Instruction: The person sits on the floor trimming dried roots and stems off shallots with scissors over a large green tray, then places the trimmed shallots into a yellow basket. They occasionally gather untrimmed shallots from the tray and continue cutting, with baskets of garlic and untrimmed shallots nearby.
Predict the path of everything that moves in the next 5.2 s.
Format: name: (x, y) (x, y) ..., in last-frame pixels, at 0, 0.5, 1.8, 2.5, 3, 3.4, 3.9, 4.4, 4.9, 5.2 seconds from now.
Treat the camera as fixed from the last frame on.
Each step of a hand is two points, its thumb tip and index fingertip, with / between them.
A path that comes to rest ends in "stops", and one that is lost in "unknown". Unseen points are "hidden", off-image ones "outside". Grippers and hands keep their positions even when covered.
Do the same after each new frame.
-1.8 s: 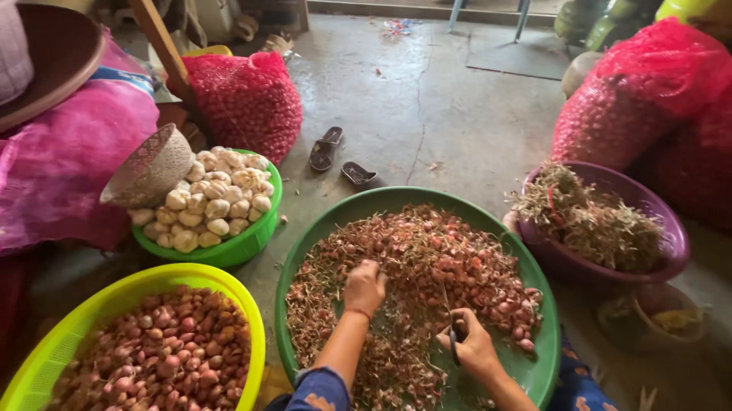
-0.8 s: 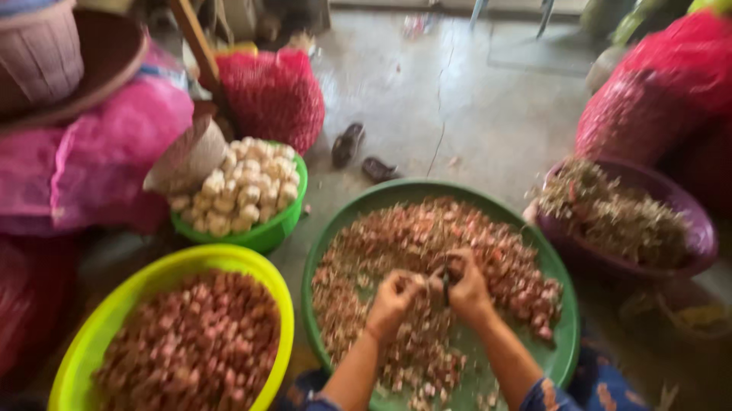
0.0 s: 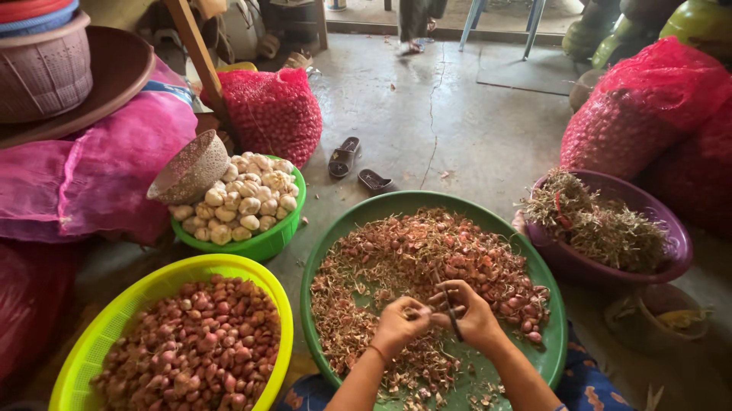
black-handled scissors: (448, 306) (458, 313) (439, 347) hidden hidden (447, 361) stops
folded banknotes: hidden hidden hidden hidden (524, 104) (427, 266) (410, 300) (469, 348) (619, 381) outside
left hand: (432, 318)/(429, 312) (428, 311)/(421, 304) (406, 311)/(405, 320) (452, 300)/(446, 309) (447, 306)/(443, 314) (391, 285)/(401, 284) (399, 311)/(397, 317) (430, 337)/(434, 352) (463, 359)/(470, 359) (455, 353)/(460, 354)
right hand: (433, 318)/(438, 287) (448, 331)/(461, 310) (447, 368)/(443, 337) (574, 36)/(548, 48) (520, 108)/(529, 92) (429, 278)/(429, 257) (428, 315)/(421, 288) (481, 357)/(479, 335) (631, 391)/(631, 364) outside

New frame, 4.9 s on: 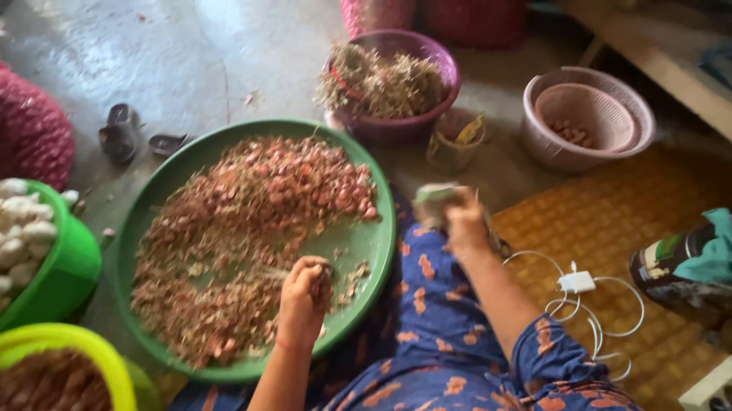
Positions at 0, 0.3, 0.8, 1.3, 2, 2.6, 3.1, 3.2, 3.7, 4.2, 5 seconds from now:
black-handled scissors: (286, 279) (286, 279) (286, 279) (286, 279) (286, 279) (286, 279) (307, 273) (312, 269) (334, 217) (343, 219) (343, 219)
folded banknotes: (439, 205) (573, 117) hidden hidden hidden hidden hidden hidden hidden hidden hidden
small handful of shallots: hidden hidden (301, 268) (298, 278) (286, 289) hidden hidden hidden hidden hidden hidden
left hand: (317, 268)/(322, 265) (317, 265)/(321, 264) (282, 260)/(299, 237) (276, 270)/(291, 262) (272, 277)/(279, 268) (64, 390)/outside (325, 316)/(306, 278) (305, 312)/(276, 281) (212, 276)/(187, 266) (216, 276)/(202, 266) (244, 248)/(238, 237)
right hand: (448, 208)/(442, 188) (569, 122)/(583, 117) (348, 235)/(344, 226) (298, 265)/(290, 253) (301, 267)/(288, 253) (180, 340)/(157, 326) (335, 276)/(321, 259) (341, 273)/(326, 255) (346, 240)/(334, 212) (316, 130)/(307, 117) (307, 151)/(301, 131)

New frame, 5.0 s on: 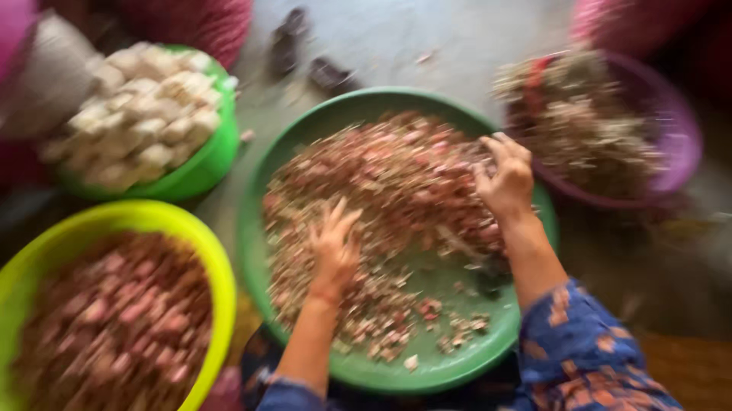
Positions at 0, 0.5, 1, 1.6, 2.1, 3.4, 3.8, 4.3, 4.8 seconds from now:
clump of dry shallot trimmings: (326, 257) (324, 236) (414, 209) (608, 114) hidden hidden hidden hidden hidden
clump of dry shallot trimmings: hidden hidden hidden hidden hidden (324, 301) (341, 294) (347, 301) (347, 301)
left hand: (360, 230)/(359, 214) (315, 243)/(310, 228) (378, 206)/(389, 189) (527, 183)/(529, 167) (313, 214)/(304, 197) (321, 244)/(320, 219) (330, 249)/(323, 228) (326, 251)/(323, 246) (358, 255)/(356, 253)
right hand: (476, 166)/(483, 142) (318, 312)/(309, 257) (412, 214)/(414, 199) (589, 101)/(646, 61) (407, 293)/(397, 262) (334, 297)/(314, 268) (372, 277)/(352, 257) (353, 262)/(348, 254) (362, 256)/(354, 234)

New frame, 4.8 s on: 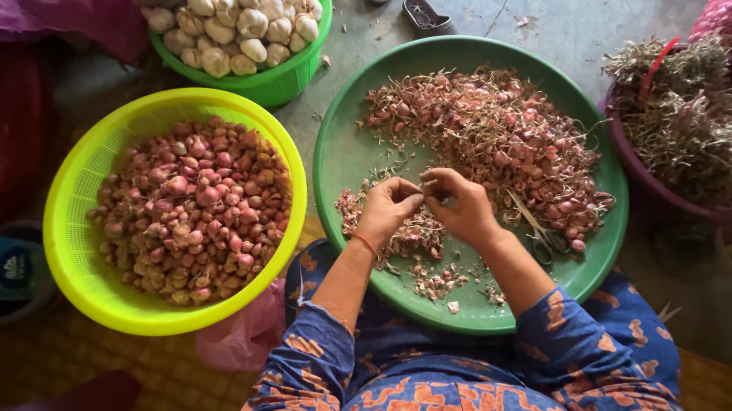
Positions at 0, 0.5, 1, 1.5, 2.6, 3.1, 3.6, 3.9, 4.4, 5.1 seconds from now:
black-handled scissors: (538, 231) (538, 231) (538, 231) (538, 231) (538, 231) (538, 231) (538, 231) (545, 244) (549, 265) (488, 272)
clump of dry shallot trimmings: (409, 236) (378, 227) (444, 172) outside hidden hidden hidden hidden hidden hidden
bunch of untrimmed shallots: hidden hidden hidden (506, 179) (482, 178) (489, 196) (503, 213) (506, 222) stops
small handful of shallots: hidden hidden hidden hidden hidden hidden hidden hidden (440, 224) (447, 242)
left hand: (420, 198)/(418, 196) (366, 174)/(368, 173) (411, 178)/(415, 185) (467, 192)/(465, 200) (405, 191)/(399, 176) (457, 205)/(457, 199) (456, 231)/(455, 228) (457, 241)/(460, 237) (448, 223)/(443, 217) (454, 242)/(451, 235)
right hand: (429, 197)/(429, 174) (384, 260)/(382, 208) (441, 173)/(441, 169) (716, 98)/outside (486, 173)/(485, 160) (499, 183)/(498, 172) (534, 203)/(543, 177) (539, 255)/(551, 239) (547, 280)/(548, 258) (483, 284)/(486, 268)

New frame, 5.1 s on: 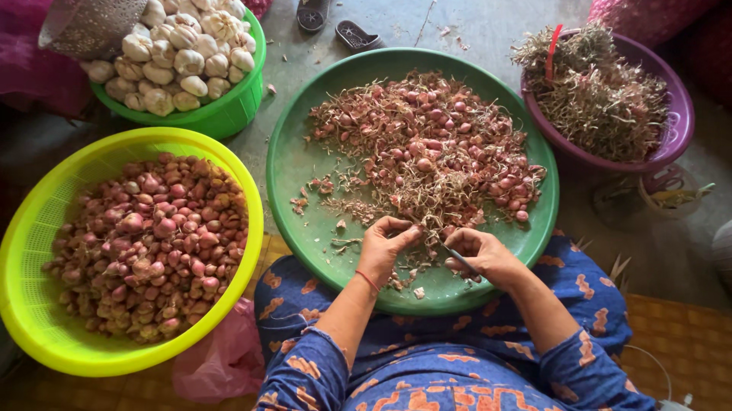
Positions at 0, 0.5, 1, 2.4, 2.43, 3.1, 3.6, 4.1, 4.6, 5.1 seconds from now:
black-handled scissors: (451, 252) (443, 248) (465, 242) (438, 257) (438, 258) (450, 249) (443, 253) (462, 248) (444, 255) (442, 255)
small handful of shallots: (408, 232) (404, 233) hidden (404, 233) (404, 233) (401, 231) (398, 229) (399, 224) (399, 219) (407, 230)
left hand: (415, 230)/(411, 225) (408, 228)/(405, 226) (413, 228)/(412, 222) (416, 236)/(409, 227) (415, 235)/(408, 227) (401, 221)/(395, 210) (406, 227)/(398, 222) (415, 212)/(413, 202) (397, 220)/(396, 211) (405, 227)/(406, 224)
right hand: (448, 264)/(449, 250) (438, 258)/(441, 244) (455, 248)/(458, 233) (430, 271)/(434, 255) (431, 269)/(435, 254) (438, 258)/(444, 242) (432, 262)/(440, 248) (449, 257)/(458, 244) (436, 270)/(441, 253) (435, 271)/(441, 255)

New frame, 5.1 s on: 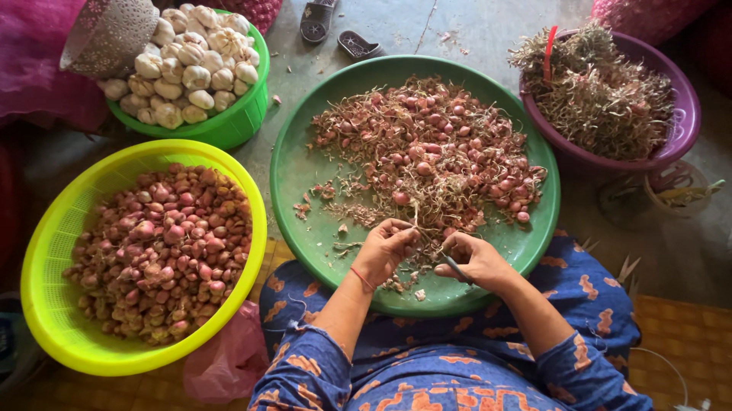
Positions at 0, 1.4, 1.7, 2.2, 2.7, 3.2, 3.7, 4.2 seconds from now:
black-handled scissors: (444, 257) (446, 252) (438, 253) (477, 250) (453, 253) (444, 255) (437, 238) (357, 218)
small handful of shallots: (408, 233) (401, 228) (405, 236) (413, 235) (420, 235) (413, 229) (390, 236) hidden
left hand: (406, 230)/(408, 227) (413, 229)/(407, 225) (420, 237)/(410, 235) (439, 244)/(433, 238) (424, 237)/(429, 234) (416, 230)/(414, 225) (399, 239)/(395, 235) (223, 255)/(209, 253)
right hand: (437, 273)/(444, 257) (446, 278)/(453, 262) (435, 273)/(444, 259) (465, 261)/(473, 242) (450, 278)/(460, 259) (438, 276)/(447, 259) (419, 244)/(423, 225) (351, 239)/(367, 211)

